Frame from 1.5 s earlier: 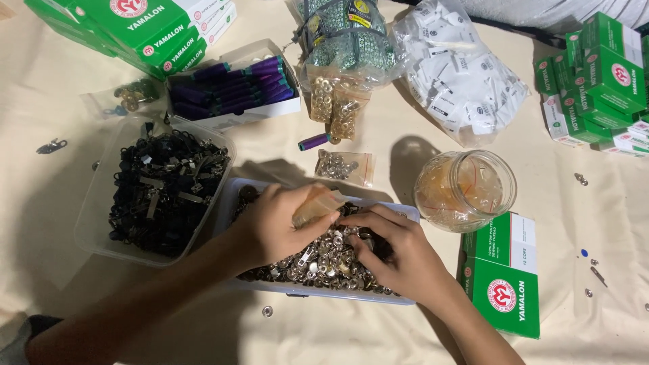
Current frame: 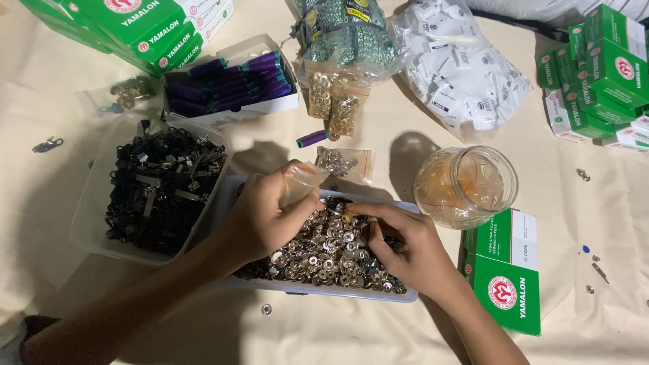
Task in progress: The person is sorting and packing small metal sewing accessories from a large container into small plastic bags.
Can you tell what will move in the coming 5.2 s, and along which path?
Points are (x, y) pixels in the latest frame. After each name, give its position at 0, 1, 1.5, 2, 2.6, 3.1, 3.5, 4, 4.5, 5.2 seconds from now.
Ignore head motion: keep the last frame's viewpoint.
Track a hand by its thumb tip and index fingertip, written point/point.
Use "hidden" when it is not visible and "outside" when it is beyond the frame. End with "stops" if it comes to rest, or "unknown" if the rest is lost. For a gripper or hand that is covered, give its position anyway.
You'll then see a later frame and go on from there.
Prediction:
small clear plastic bag: (301, 182) (274, 164) (277, 184) (284, 204) (290, 214) (289, 214) (286, 213) (287, 214) (291, 219) (288, 225)
left hand: (314, 194)/(313, 197) (298, 168)/(302, 196) (302, 203)/(304, 194) (301, 218)/(300, 212) (312, 229)/(309, 221) (310, 228)/(300, 224) (310, 227)/(299, 219) (313, 228)/(302, 221) (315, 231)/(310, 225) (306, 241)/(324, 230)
right hand: (376, 232)/(349, 210) (367, 226)/(352, 229) (335, 245)/(328, 217) (363, 244)/(361, 229) (362, 245)/(348, 231) (374, 242)/(361, 223) (389, 224)/(360, 212) (385, 217)/(363, 202) (359, 230)/(340, 210) (348, 228)/(329, 212)

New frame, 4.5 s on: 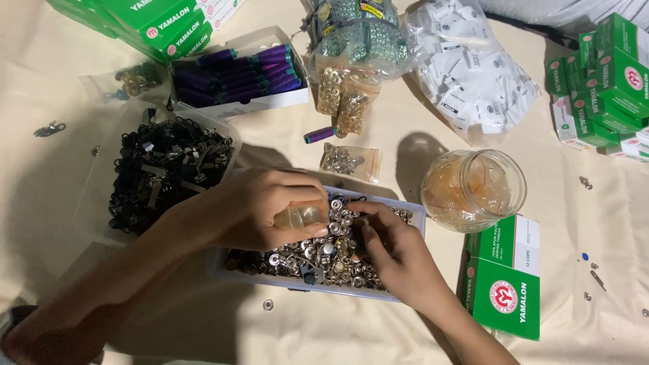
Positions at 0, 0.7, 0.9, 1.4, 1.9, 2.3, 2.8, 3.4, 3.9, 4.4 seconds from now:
small clear plastic bag: (300, 216) (295, 222) (292, 217) (299, 211) (300, 216) (319, 235) (329, 239) (281, 182) (307, 223) (308, 240)
left hand: (325, 229)/(318, 222) (313, 239)/(332, 228) (306, 221)/(307, 228) (301, 212)/(321, 202) (316, 213)/(310, 212) (340, 229)/(335, 213) (345, 241)/(322, 228) (307, 150)/(297, 183) (322, 244)/(302, 227) (317, 277)/(327, 231)
right hand: (366, 229)/(348, 208) (354, 227)/(335, 210) (356, 224)/(337, 211) (352, 236)/(342, 224) (340, 221)/(335, 218) (354, 241)/(365, 231) (341, 253)/(355, 238) (340, 234)/(341, 205) (343, 244)/(337, 228) (338, 256)/(339, 233)

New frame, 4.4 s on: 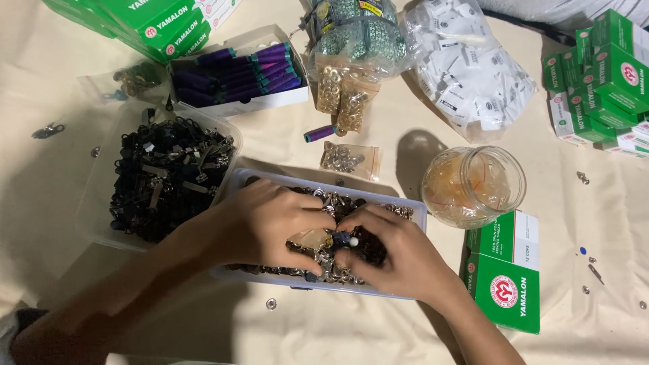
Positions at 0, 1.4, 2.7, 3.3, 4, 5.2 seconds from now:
small clear plastic bag: (310, 238) (329, 244) (334, 227) (345, 216) (339, 222) (338, 208)
left hand: (320, 275)/(329, 229) (344, 220)/(345, 224) (347, 243)/(342, 213) (341, 230)/(357, 195) (347, 237)/(355, 204) (347, 219)/(354, 190)
right hand: (340, 254)/(341, 232) (356, 237)/(349, 224) (360, 247)/(359, 235) (356, 279)/(349, 279) (368, 236)/(367, 233) (355, 234)/(354, 220)

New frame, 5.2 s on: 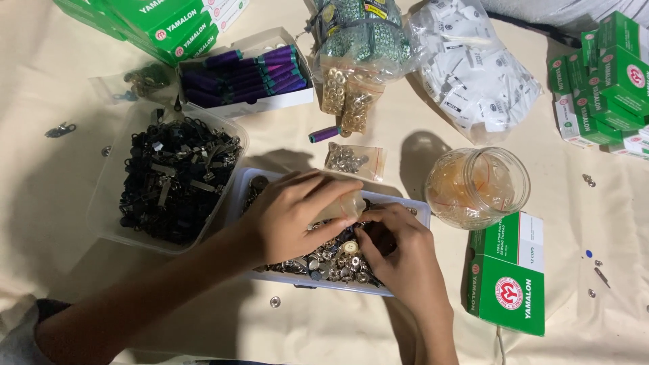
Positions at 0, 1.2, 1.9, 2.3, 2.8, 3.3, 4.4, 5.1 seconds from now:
small clear plastic bag: (343, 206) (339, 187) (338, 200) (340, 196) (337, 187) (324, 180) (259, 141) (320, 175)
left hand: (352, 217)/(358, 188) (334, 194)/(347, 175) (338, 217)/(350, 189) (333, 209)/(347, 179) (331, 194)/(339, 170) (330, 186)/(319, 159) (268, 139)/(280, 118) (323, 192)/(325, 160)
right hand: (359, 231)/(358, 218) (335, 275)/(334, 262) (386, 262)/(385, 268) (352, 230)/(333, 215) (362, 224)/(357, 212) (362, 230)/(353, 220) (259, 256)/(254, 238) (340, 236)/(329, 207)

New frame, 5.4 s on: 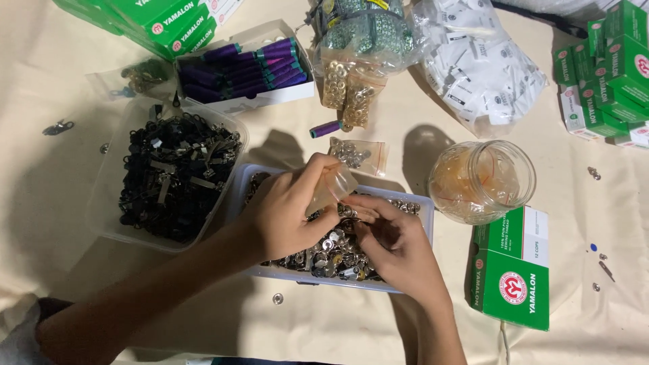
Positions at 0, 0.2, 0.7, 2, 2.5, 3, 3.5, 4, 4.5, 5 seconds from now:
small clear plastic bag: (332, 187) (338, 194) (343, 206) (285, 160) (254, 146) (264, 142) (287, 145) (307, 163) (305, 152) (302, 152)
left hand: (330, 205)/(339, 173) (349, 212)/(346, 181) (364, 221)/(358, 189) (310, 160)/(318, 154) (255, 146)/(262, 114) (259, 145)/(278, 116) (320, 149)/(304, 131) (327, 177)/(320, 147) (319, 162)/(314, 136) (318, 162)/(310, 129)
right hand: (360, 230)/(341, 203) (358, 222)/(348, 203) (391, 208)/(407, 203) (288, 232)/(296, 226) (256, 266)/(277, 229) (333, 249)/(333, 234) (246, 263)/(258, 229) (313, 252)/(317, 240) (249, 252)/(259, 243) (263, 250)/(272, 253)

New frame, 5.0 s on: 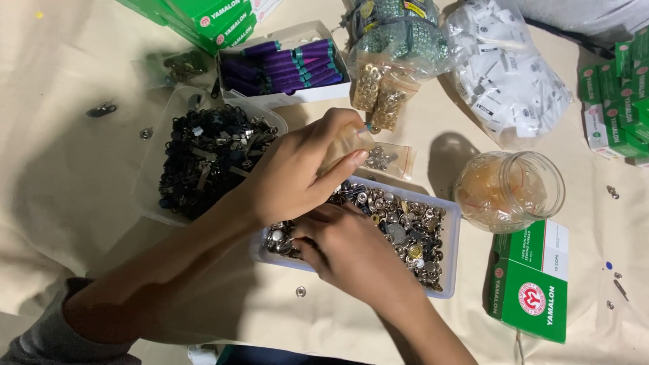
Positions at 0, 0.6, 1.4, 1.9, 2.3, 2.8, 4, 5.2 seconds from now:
small clear plastic bag: (347, 148) (355, 186) (347, 144) (347, 153) (336, 227) (333, 225) (339, 203) (332, 141)
left hand: (361, 159)/(357, 126) (367, 212)/(383, 168) (359, 159)/(359, 123) (366, 173)/(369, 130) (327, 267)/(328, 228) (336, 242)/(336, 236) (353, 204)/(329, 205) (352, 146)/(339, 128)
right hand: (296, 242)/(303, 245) (386, 202)/(389, 196) (299, 240)/(294, 234) (368, 243)/(357, 227) (359, 276)/(358, 261) (359, 253)/(360, 243) (370, 246)/(363, 237) (340, 219)/(343, 208)

